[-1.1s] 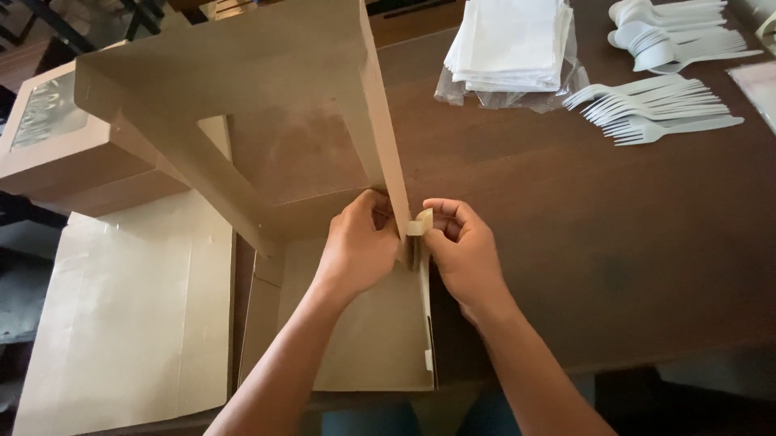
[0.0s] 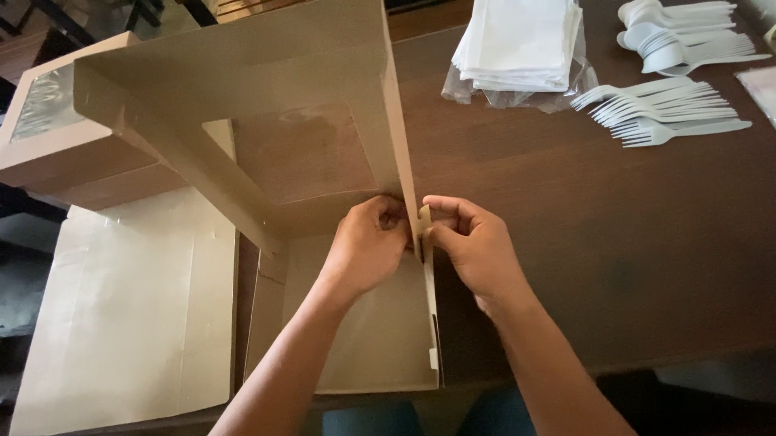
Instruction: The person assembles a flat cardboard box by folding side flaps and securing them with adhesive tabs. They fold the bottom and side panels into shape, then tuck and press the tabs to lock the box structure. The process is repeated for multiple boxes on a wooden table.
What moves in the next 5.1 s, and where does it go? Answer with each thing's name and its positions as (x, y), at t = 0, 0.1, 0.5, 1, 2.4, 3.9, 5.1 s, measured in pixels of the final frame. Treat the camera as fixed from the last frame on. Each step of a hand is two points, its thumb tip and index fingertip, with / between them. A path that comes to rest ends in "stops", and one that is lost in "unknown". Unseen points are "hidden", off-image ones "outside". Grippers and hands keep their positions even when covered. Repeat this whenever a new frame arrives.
open brown cardboard box with window lid: (330, 216) (331, 217) (332, 217) (336, 219) (348, 229) (361, 185) (367, 183)
left hand: (408, 219)/(416, 216) (411, 222)/(418, 219) (413, 218)/(413, 214) (419, 221)/(425, 222) (336, 318)/(284, 356) (294, 224)/(292, 173) (300, 224)/(297, 178)
right hand: (423, 233)/(422, 201) (425, 233)/(420, 200) (429, 228)/(423, 206) (425, 218)/(419, 205) (434, 231)/(419, 202) (438, 170)/(461, 166) (432, 167)/(449, 162)

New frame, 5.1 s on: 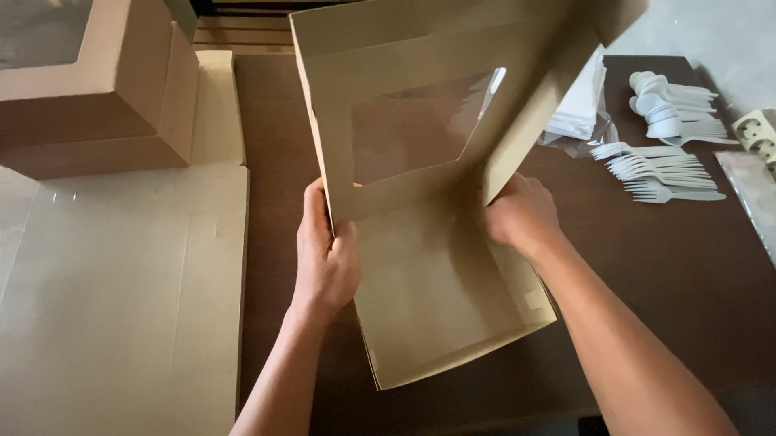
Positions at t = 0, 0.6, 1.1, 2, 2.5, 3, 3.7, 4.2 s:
open brown cardboard box with window lid: (415, 203) (415, 200) (418, 207) (433, 223) (417, 238) (412, 257) (416, 278) (481, 264)
left hand: (340, 239)/(345, 187) (343, 225)/(349, 184) (322, 210)/(325, 233) (336, 141)/(307, 61) (328, 160)/(303, 88) (320, 168)/(315, 107) (366, 172)/(301, 65) (345, 161)/(391, 94)
right hand: (482, 197)/(491, 192) (480, 198)/(493, 186) (508, 187)/(504, 191) (519, 219)/(557, 168) (433, 64)/(376, 74) (362, 78)/(334, 110) (460, 176)/(291, 10) (661, 206)/outside

